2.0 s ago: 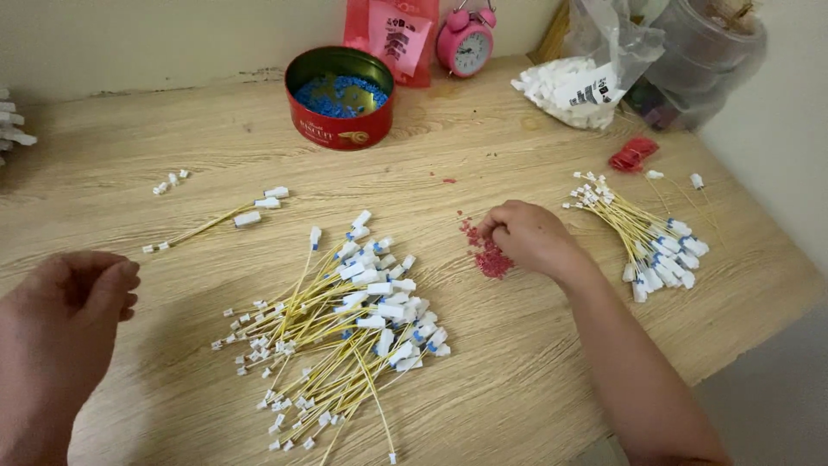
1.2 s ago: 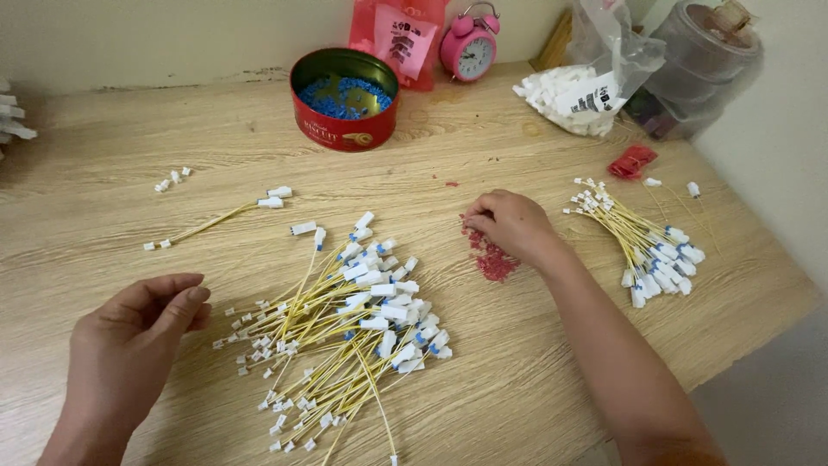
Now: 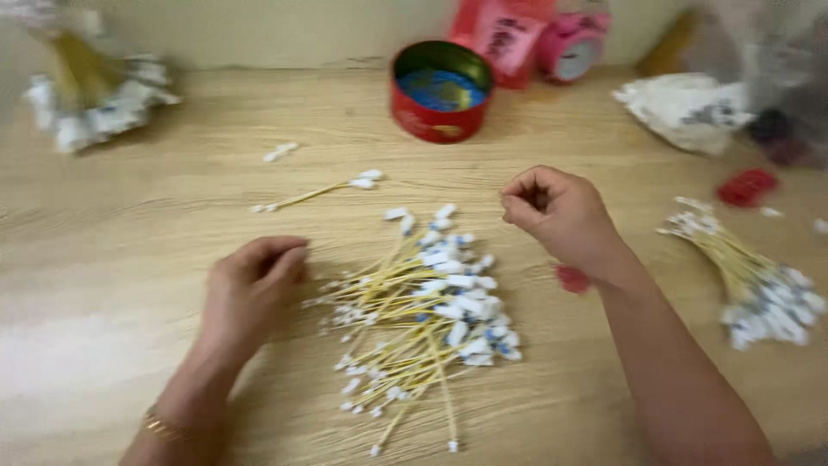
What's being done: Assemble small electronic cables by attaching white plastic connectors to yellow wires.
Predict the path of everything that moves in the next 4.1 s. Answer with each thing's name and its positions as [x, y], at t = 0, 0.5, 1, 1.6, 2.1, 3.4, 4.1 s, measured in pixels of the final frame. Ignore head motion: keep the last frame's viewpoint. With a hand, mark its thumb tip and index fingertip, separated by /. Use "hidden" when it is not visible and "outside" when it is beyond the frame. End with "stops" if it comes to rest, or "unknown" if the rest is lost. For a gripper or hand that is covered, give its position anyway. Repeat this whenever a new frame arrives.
yellow wire with white connectors: [353, 229] [400, 232] [388, 234] [390, 236] [394, 238] [371, 243] [371, 243]
yellow wire with white connectors: [326, 189] [326, 189] [326, 189] [326, 189] [326, 189] [314, 188] [331, 224]
left hand: [299, 255]/[304, 248] [317, 257]/[312, 234] [326, 260]/[321, 233] [328, 263]/[322, 233] [342, 269]/[338, 239] [265, 215]/[255, 217] [273, 239]/[271, 231]
right hand: [506, 202]/[506, 202] [348, 254]/[340, 247] [342, 259]/[332, 250] [340, 264]/[336, 258] [353, 271]/[350, 264] [543, 233]/[554, 235] [554, 215]/[561, 216]

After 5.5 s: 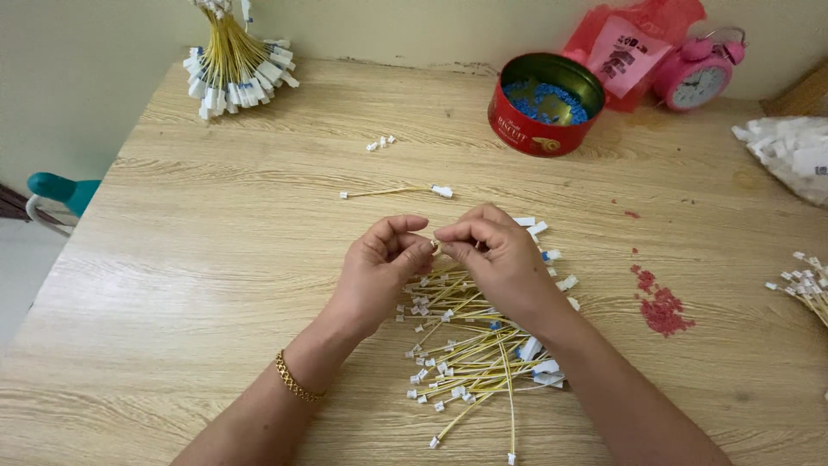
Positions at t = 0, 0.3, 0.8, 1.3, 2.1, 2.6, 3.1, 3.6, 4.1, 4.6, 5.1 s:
yellow wire with white connectors: [484, 234] [485, 235] [487, 237] [486, 237] [454, 239] [454, 239] [454, 239] [454, 239] [454, 239] [454, 239] hidden
yellow wire with white connectors: [396, 190] [396, 190] [396, 190] [396, 190] [386, 193] [388, 195] [401, 203] [405, 205] [407, 206] [424, 209] [449, 226]
left hand: [424, 245]/[426, 226] [427, 247]/[428, 228] [429, 250]/[430, 226] [433, 255]/[435, 227] [330, 203]/[325, 188] [341, 204]/[333, 203] [353, 220]/[349, 215] [357, 230]/[356, 225] [359, 233]/[358, 226] [379, 230]/[378, 222] [399, 234]/[406, 227]
right hand: [446, 246]/[437, 238] [441, 252]/[438, 243] [440, 256]/[442, 250] [450, 254]/[446, 252] [666, 254]/[668, 249] [633, 256]/[641, 253] [633, 251]/[637, 245] [656, 241]/[658, 244] [623, 268]/[627, 258] [606, 243]/[612, 244] [458, 230]/[448, 222]

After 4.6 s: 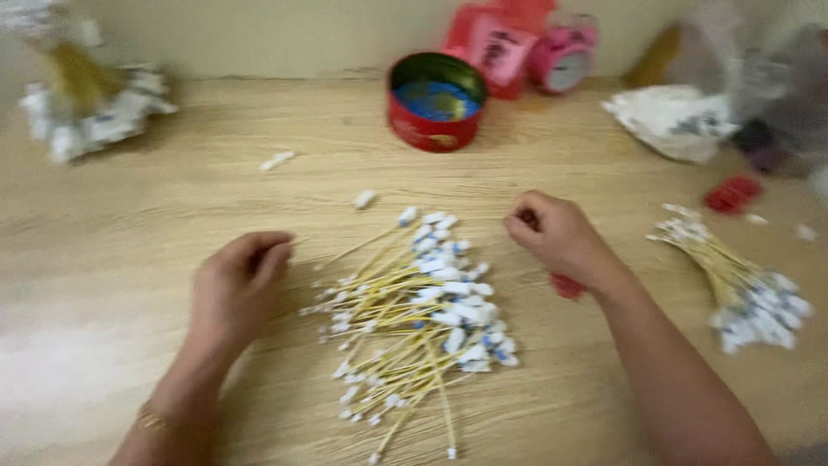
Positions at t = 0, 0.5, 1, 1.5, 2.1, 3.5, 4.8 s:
yellow wire with white connectors: [333, 220] [353, 235] [368, 233] [375, 236] [379, 236] hidden hidden
left hand: [286, 250]/[285, 241] [306, 250]/[313, 242] [312, 250]/[311, 233] [319, 253]/[319, 233] [322, 256]/[324, 233] [348, 381]/[346, 349] [345, 414]/[343, 388]
right hand: [508, 224]/[514, 224] [364, 236]/[354, 229] [338, 248]/[330, 244] [335, 259]/[338, 251] [336, 260]/[335, 252] [464, 412]/[434, 407] [358, 336]/[348, 253]

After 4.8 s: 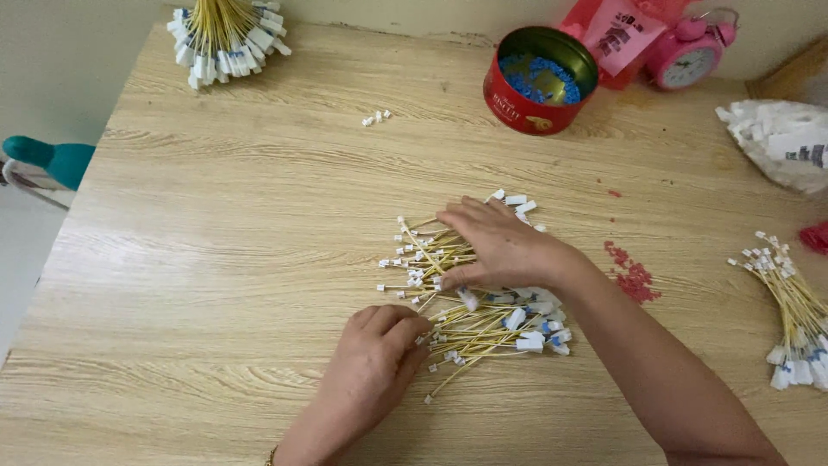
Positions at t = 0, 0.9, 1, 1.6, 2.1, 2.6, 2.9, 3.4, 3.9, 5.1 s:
large bunch of yellow cables: [466, 239] [474, 247] [474, 250] [503, 171] [483, 146] [458, 166] [456, 158] [466, 160] [460, 171] [447, 171]
left hand: [422, 351]/[425, 328] [432, 346]/[435, 326] [432, 346]/[436, 325] [439, 260]/[414, 196] [509, 179]/[463, 87] [488, 183]/[458, 110] [489, 169]/[489, 151] [494, 155]/[500, 149] [491, 166]/[502, 151] [492, 83]/[493, 71]
right hand: [439, 287]/[438, 210] [465, 266]/[449, 200] [463, 276]/[445, 217] [509, 156]/[495, 161] [489, 134]/[478, 104] [460, 165]/[469, 109] [468, 148]/[487, 86] [474, 141]/[472, 114] [462, 159]/[477, 99] [447, 178]/[453, 147]

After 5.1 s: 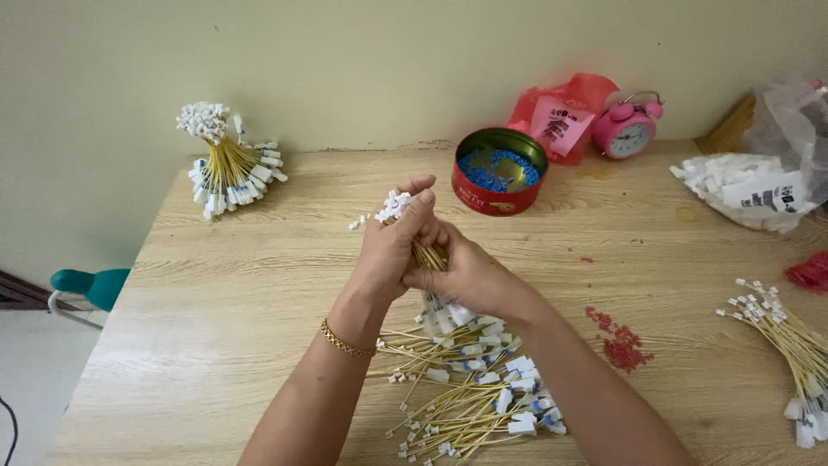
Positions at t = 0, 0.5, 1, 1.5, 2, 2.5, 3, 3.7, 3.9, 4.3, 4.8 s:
large bunch of yellow cables: [424, 256] [417, 253] [410, 255] [393, 257] [350, 250] [350, 261] [381, 269] [388, 276] [406, 293] [402, 287] [405, 294]
yellow wire with white connectors: hidden hidden hidden hidden [380, 237] [381, 256] [429, 234] [432, 228] [432, 226] [423, 247] [440, 240]
left hand: [426, 194]/[432, 180] [449, 221]/[455, 227] [425, 249]/[430, 252] [384, 208]/[401, 215] [299, 195]/[310, 204] [295, 199]/[321, 207] [364, 217]/[395, 224] [401, 229]/[407, 210] [434, 264]/[439, 236] [410, 259]/[404, 220] [417, 255]/[434, 251]
right hand: [403, 276]/[411, 245] [423, 267]/[421, 263] [402, 247]/[398, 200] [445, 202]/[438, 168] [464, 240]/[456, 232] [428, 267]/[422, 251] [469, 231]/[471, 220] [423, 263]/[423, 261] [442, 217]/[447, 214] [432, 252]/[437, 257] [440, 235]/[452, 232]

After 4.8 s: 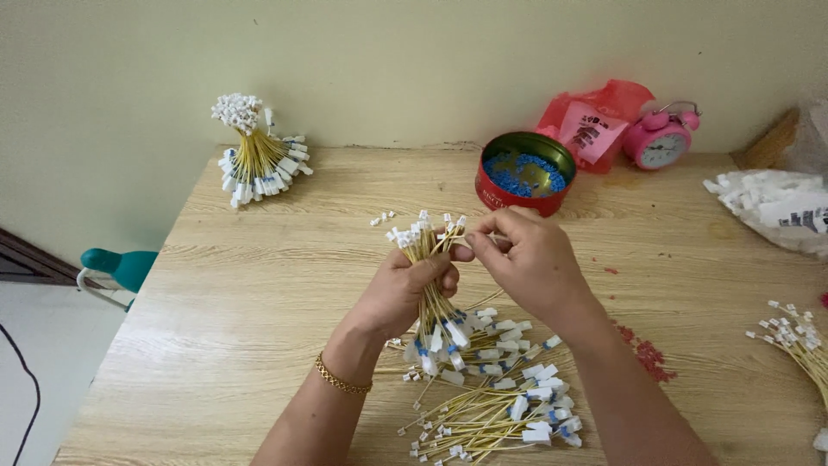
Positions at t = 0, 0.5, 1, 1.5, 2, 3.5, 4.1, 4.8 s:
large bunch of yellow cables: [431, 291] [426, 286] [444, 283] [422, 273] [331, 265] [313, 252] [326, 259] [336, 261]
small bunch of yellow cables: hidden hidden [471, 353] [471, 353] [471, 353] [422, 297] [477, 264] [483, 259]
yellow wire with white connectors: [471, 239] [466, 270] hidden hidden hidden hidden hidden hidden
left hand: [446, 254]/[462, 251] [439, 260]/[452, 265] [452, 236]/[474, 246] [445, 244]/[457, 259] [324, 215]/[349, 229] [300, 207]/[322, 210] [312, 207]/[335, 214] [321, 210]/[344, 217]
right hand: [471, 235]/[484, 232] [466, 273]/[468, 266] [462, 247]/[455, 243] [489, 214]/[485, 193] [475, 294]/[476, 292] [441, 285]/[446, 292] [484, 248]/[481, 226] [485, 236]/[478, 237]

